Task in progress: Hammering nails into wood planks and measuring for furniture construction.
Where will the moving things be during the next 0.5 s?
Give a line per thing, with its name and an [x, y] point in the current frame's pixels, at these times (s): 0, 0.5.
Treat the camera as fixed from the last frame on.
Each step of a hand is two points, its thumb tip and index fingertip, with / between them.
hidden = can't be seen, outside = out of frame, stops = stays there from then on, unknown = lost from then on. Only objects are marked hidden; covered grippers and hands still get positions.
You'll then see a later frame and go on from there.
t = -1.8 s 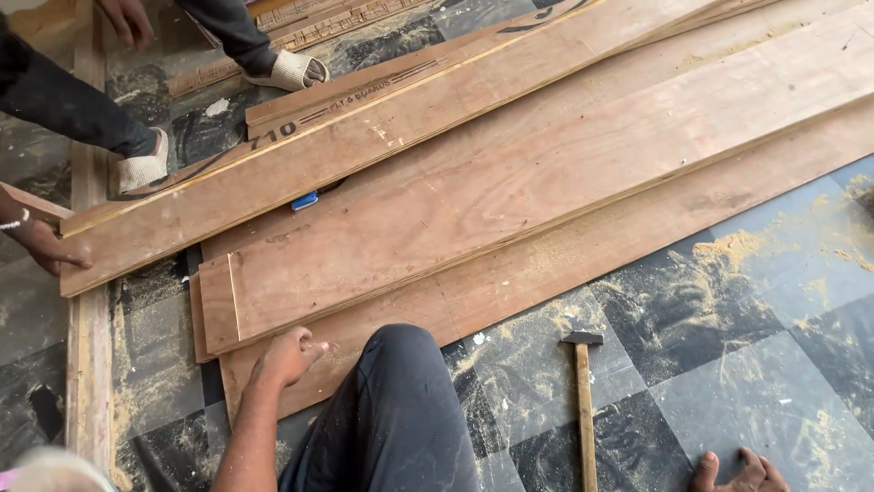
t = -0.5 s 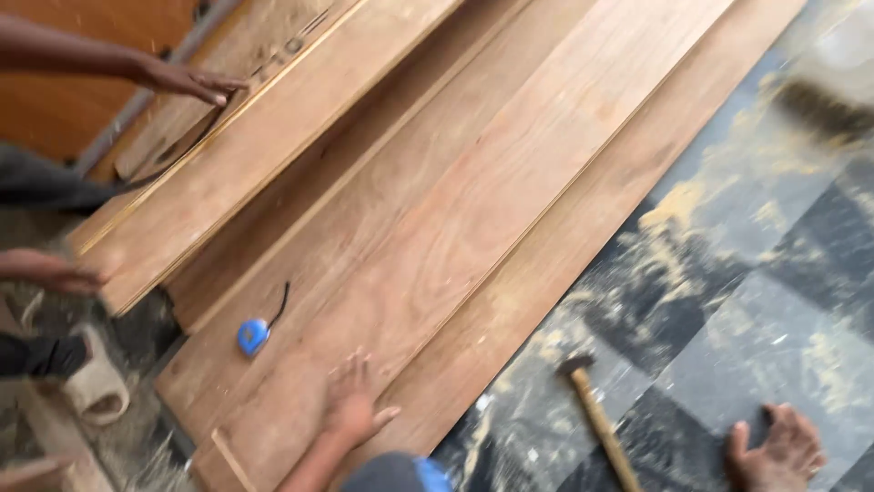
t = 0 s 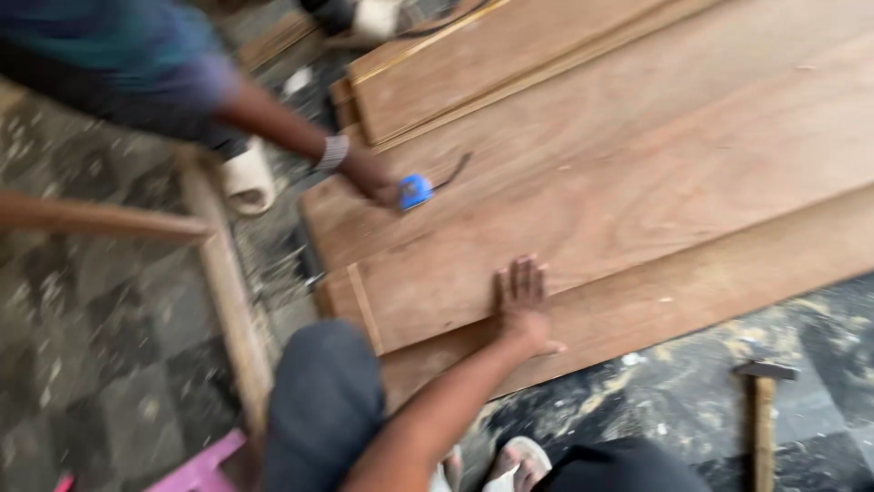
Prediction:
left hand: [561, 353]/[535, 266] [528, 334]/[508, 320]
right hand: [794, 460]/[816, 457] outside

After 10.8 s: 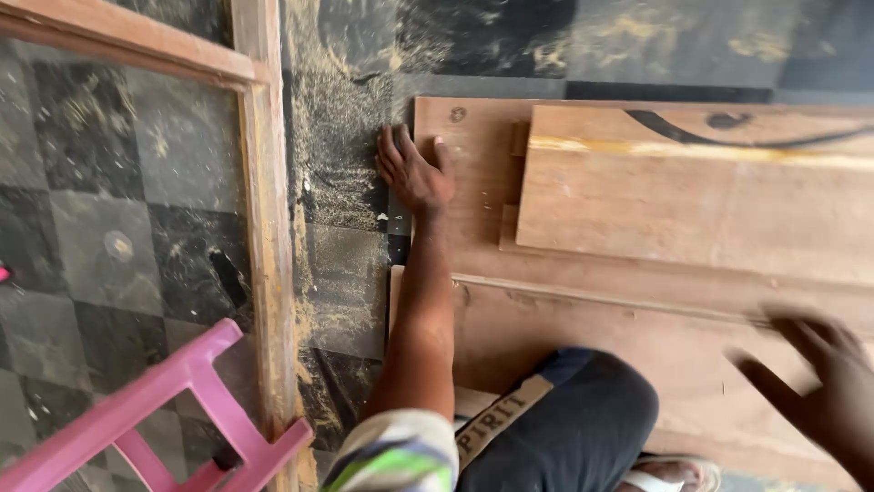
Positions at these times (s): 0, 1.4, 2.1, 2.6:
long plywood plank assembly printed 710: [710, 184] [650, 233] [653, 253] [614, 239]
left hand: [438, 138]/[397, 123] [434, 153]/[395, 137] [439, 155]/[400, 138] [442, 155]/[405, 140]
right hand: [719, 315]/[754, 252] [575, 195]/[588, 154] [591, 226]/[604, 180] [536, 210]/[539, 174]

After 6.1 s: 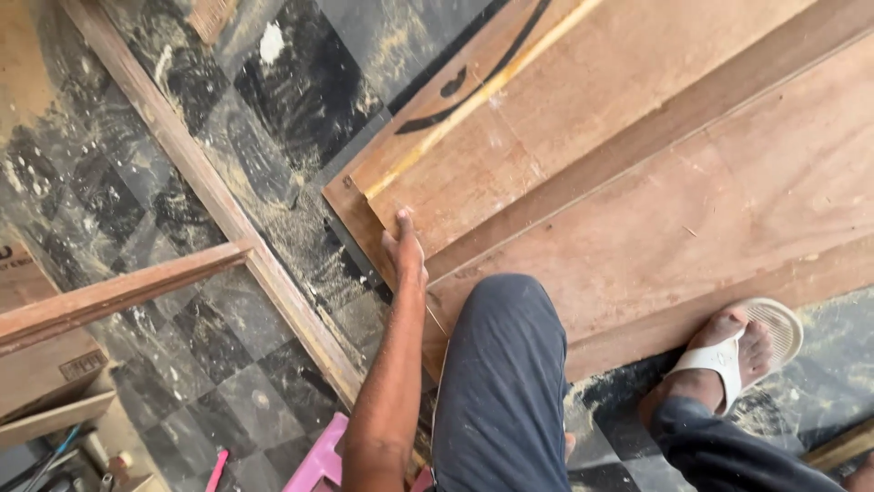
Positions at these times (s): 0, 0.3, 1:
long plywood plank assembly printed 710: [567, 98] [565, 95] [574, 69]
wooden-handled hammer: [844, 447] [857, 427] outside
left hand: [402, 212]/[392, 224] [402, 209]/[387, 226] [454, 233]/[386, 217]

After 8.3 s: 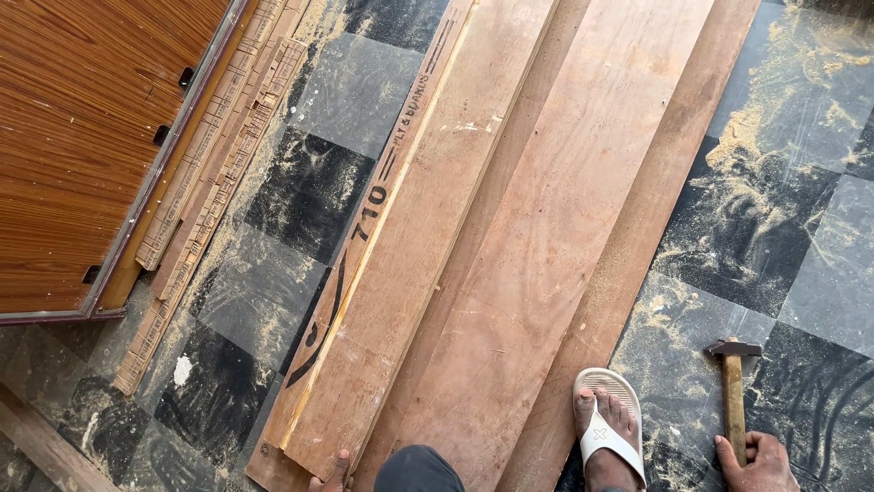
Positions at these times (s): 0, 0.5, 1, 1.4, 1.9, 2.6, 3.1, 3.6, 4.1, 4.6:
long plywood plank assembly printed 710: hidden hidden [414, 211] [416, 223] [408, 273] [397, 295] [373, 329] [363, 363] stops
wooden-handled hammer: [733, 402] [733, 401] [729, 392] [739, 402] [741, 374] [709, 369] [709, 369] [709, 369] hidden hidden
right hand: [718, 440]/[750, 444] [718, 439]/[751, 443] [714, 431]/[746, 437] [721, 438]/[748, 447] [748, 401]/[777, 400] [785, 362]/[796, 359] unknown

